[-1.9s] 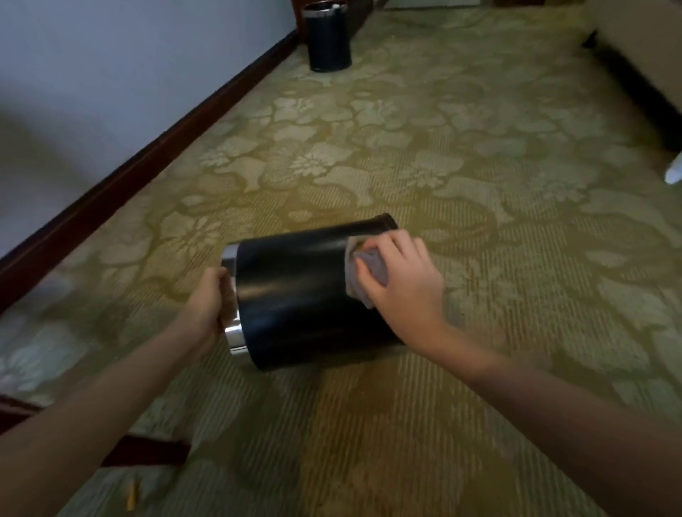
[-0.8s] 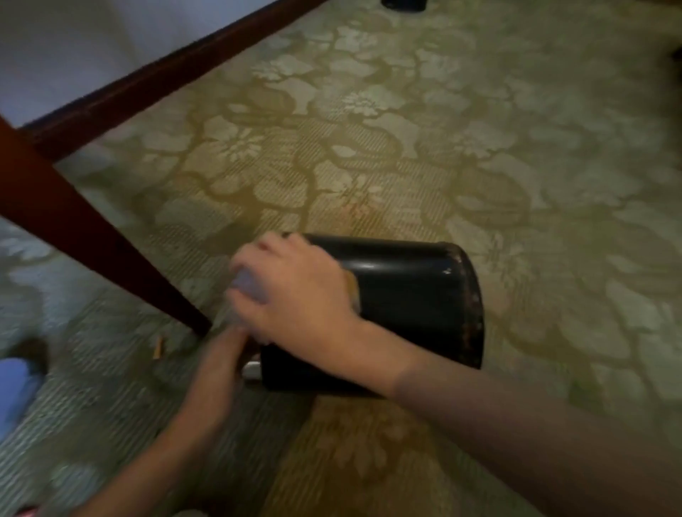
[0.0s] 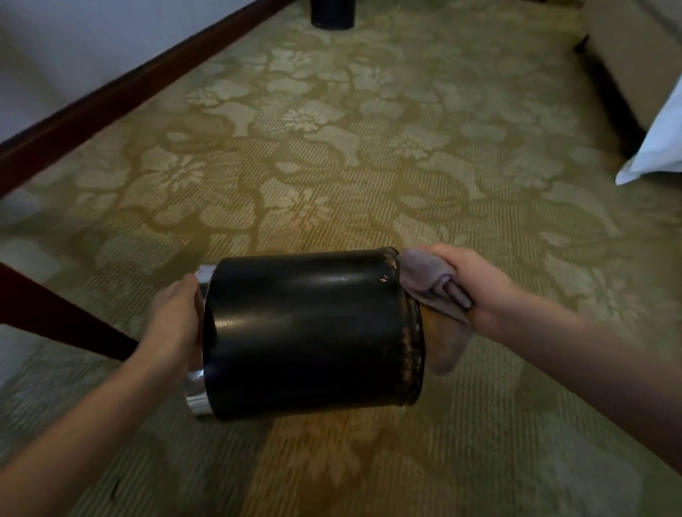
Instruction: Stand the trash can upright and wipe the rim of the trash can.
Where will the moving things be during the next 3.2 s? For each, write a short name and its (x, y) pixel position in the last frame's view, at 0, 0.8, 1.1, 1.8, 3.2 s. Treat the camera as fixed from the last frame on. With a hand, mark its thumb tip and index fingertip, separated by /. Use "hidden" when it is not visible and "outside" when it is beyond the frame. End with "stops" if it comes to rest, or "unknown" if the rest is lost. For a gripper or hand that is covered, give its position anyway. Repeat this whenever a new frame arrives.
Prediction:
black trash can with chrome rim: (307, 334) (418, 289) (435, 304) (455, 317) (464, 353)
gray-purple cleaning cloth: (437, 298) (560, 331) (570, 361) (588, 262) (585, 344)
left hand: (192, 271)/(208, 296) (321, 301)/(342, 314) (341, 317)/(361, 330) (374, 238)/(391, 264) (369, 310)/(384, 338)
right hand: (418, 252)/(406, 273) (566, 287)/(555, 294) (583, 328)/(573, 333) (583, 231)/(586, 237) (573, 327)/(589, 326)

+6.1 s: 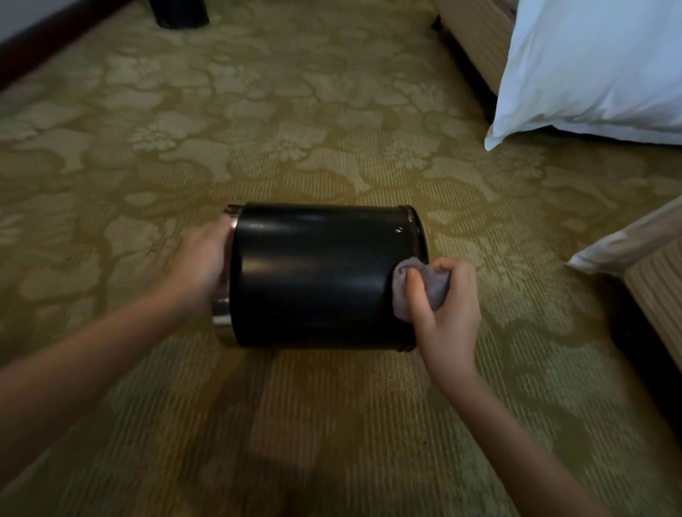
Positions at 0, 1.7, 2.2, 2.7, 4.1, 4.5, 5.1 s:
black trash can with chrome rim: (320, 276) (310, 273) (311, 265) (313, 255) hidden hidden (313, 258)
gray-purple cleaning cloth: (417, 288) (392, 199) (400, 297) (412, 251) (391, 188) (388, 297) (387, 300)
left hand: (228, 228)/(248, 247) (237, 198)/(244, 215) unknown
right hand: (413, 266)/(428, 263) (384, 180)/(400, 178) (399, 287)/(410, 285) (413, 229)/(421, 239) (388, 164)/(403, 165) (391, 286)/(397, 282) (405, 272)/(400, 274)

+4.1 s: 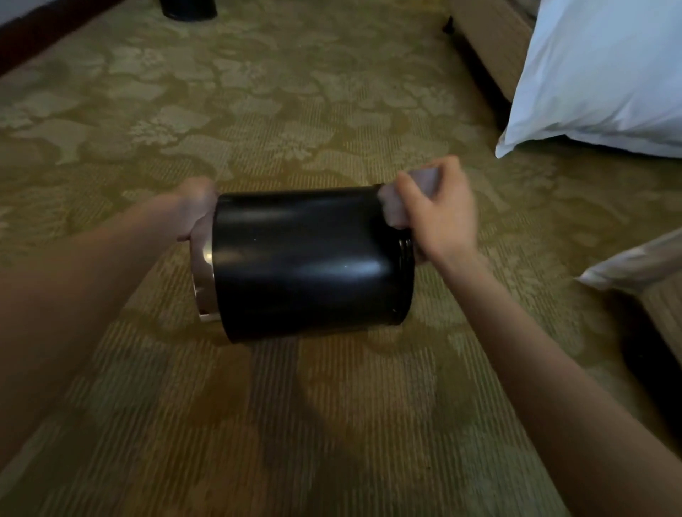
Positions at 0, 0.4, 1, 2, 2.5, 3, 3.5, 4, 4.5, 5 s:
black trash can with chrome rim: hidden hidden (318, 268) (410, 359) (358, 402) (304, 397) (312, 351) (308, 340) (305, 310) (305, 304)
gray-purple cleaning cloth: (405, 197) (397, 312) (393, 314) (480, 414) (524, 372) (442, 416) (447, 305) (399, 238) (425, 345) (413, 260)
right hand: (404, 172)/(419, 173) (400, 301)/(407, 297) (414, 285)/(408, 286) (493, 378)/(492, 395) (555, 342)/(528, 345) (450, 365)/(429, 379) (433, 264)/(429, 274) (394, 226)/(414, 228) (433, 322)/(432, 322) (412, 246)/(416, 253)

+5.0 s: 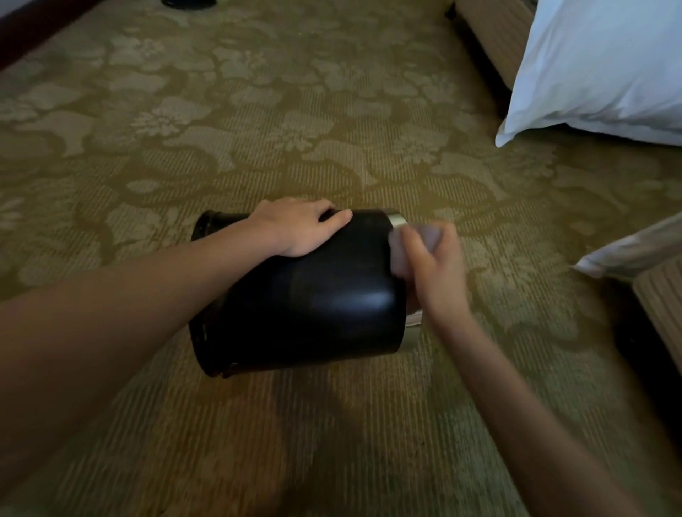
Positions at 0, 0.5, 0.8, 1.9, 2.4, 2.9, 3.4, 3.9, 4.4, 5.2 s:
black trash can with chrome rim: (306, 290) (297, 268) (304, 239) (293, 332) (302, 310) (304, 289) (302, 271) (306, 241) (311, 230) (302, 300)
gray-purple cleaning cloth: (408, 247) (404, 249) (406, 196) (423, 315) (413, 368) (404, 218) (406, 334) (396, 187) (393, 298) (406, 339)
left hand: (352, 213)/(334, 214) (339, 227)/(325, 208) (350, 200)/(338, 179) (353, 264)/(327, 261) (354, 228)/(328, 238) (356, 206)/(329, 215) (357, 166)/(336, 187) (355, 193)/(334, 179) (356, 169)/(332, 173) (365, 249)/(350, 218)
right hand: (407, 233)/(411, 241) (410, 225)/(410, 240) (408, 182)/(409, 193) (414, 275)/(421, 293) (413, 343)/(423, 345) (405, 209)/(403, 216) (406, 317)/(415, 311) (399, 173)/(397, 185) (394, 287)/(398, 287) (404, 314)/(408, 323)

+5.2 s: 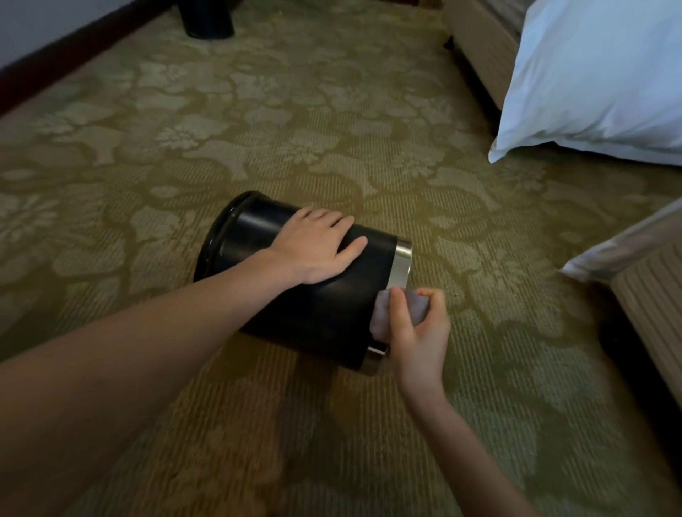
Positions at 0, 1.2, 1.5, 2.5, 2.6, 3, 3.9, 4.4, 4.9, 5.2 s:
black trash can with chrome rim: (306, 285) (314, 247) (316, 245) (300, 303) (294, 309) (305, 265) (306, 249) (311, 256) (311, 265) (297, 260)
gray-purple cleaning cloth: (395, 313) (395, 190) (399, 247) (401, 322) (405, 323) (393, 222) (386, 196) (391, 368) (399, 310) (381, 288)
left hand: (362, 238)/(349, 215) (366, 186)/(343, 193) (366, 178)/(346, 183) (351, 210)/(324, 227) (350, 207)/(325, 232) (346, 234)/(336, 199) (351, 195)/(338, 186) (348, 211)/(337, 194) (207, 229)/(200, 229) (188, 214)/(189, 230)
right hand: (393, 292)/(397, 300) (398, 177)/(402, 190) (402, 244)/(407, 244) (403, 297)/(404, 310) (408, 295)/(411, 311) (396, 198)/(400, 209) (393, 176)/(401, 186) (381, 361)/(386, 356) (382, 285)/(387, 294) (360, 260)/(374, 278)

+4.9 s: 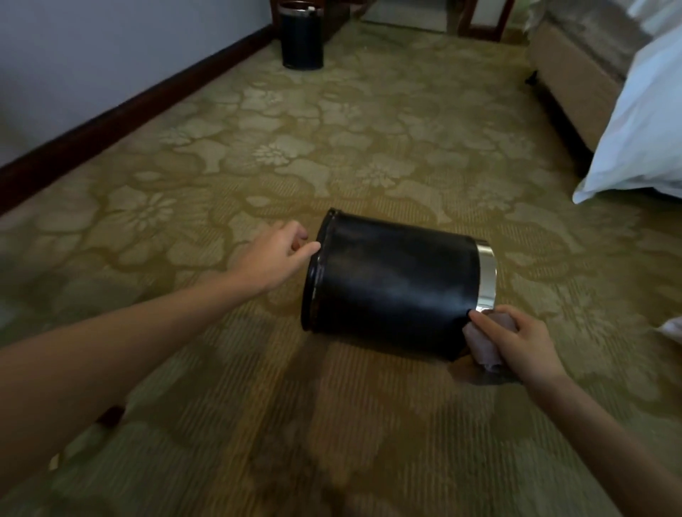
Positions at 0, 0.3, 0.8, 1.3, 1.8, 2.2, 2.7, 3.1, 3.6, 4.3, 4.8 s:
black trash can with chrome rim: (396, 285) (386, 278) (341, 276) (350, 273) (343, 271) stops
gray-purple cleaning cloth: (487, 342) (476, 318) (335, 258) (308, 289) (496, 310) (509, 377) (449, 386) (454, 380) (473, 290) (470, 333) (470, 333)
left hand: (317, 241)/(307, 240) (302, 226)/(298, 239) (263, 324)/(300, 357) (276, 321)/(294, 363) (288, 291)/(275, 231) (339, 309)/(321, 271) (340, 310)/(322, 273) (335, 311)/(318, 278) (333, 312)/(316, 278) (341, 298)/(317, 282) (326, 302)/(306, 281)
right hand: (471, 315)/(474, 324) (457, 287)/(469, 306) (308, 249)/(321, 243) (300, 284)/(310, 279) (488, 267)/(477, 284) (505, 353)/(497, 374) (417, 397)/(433, 358) (446, 390)/(482, 356) (462, 311)/(483, 284) (489, 369)/(512, 344) (516, 365)/(534, 347)

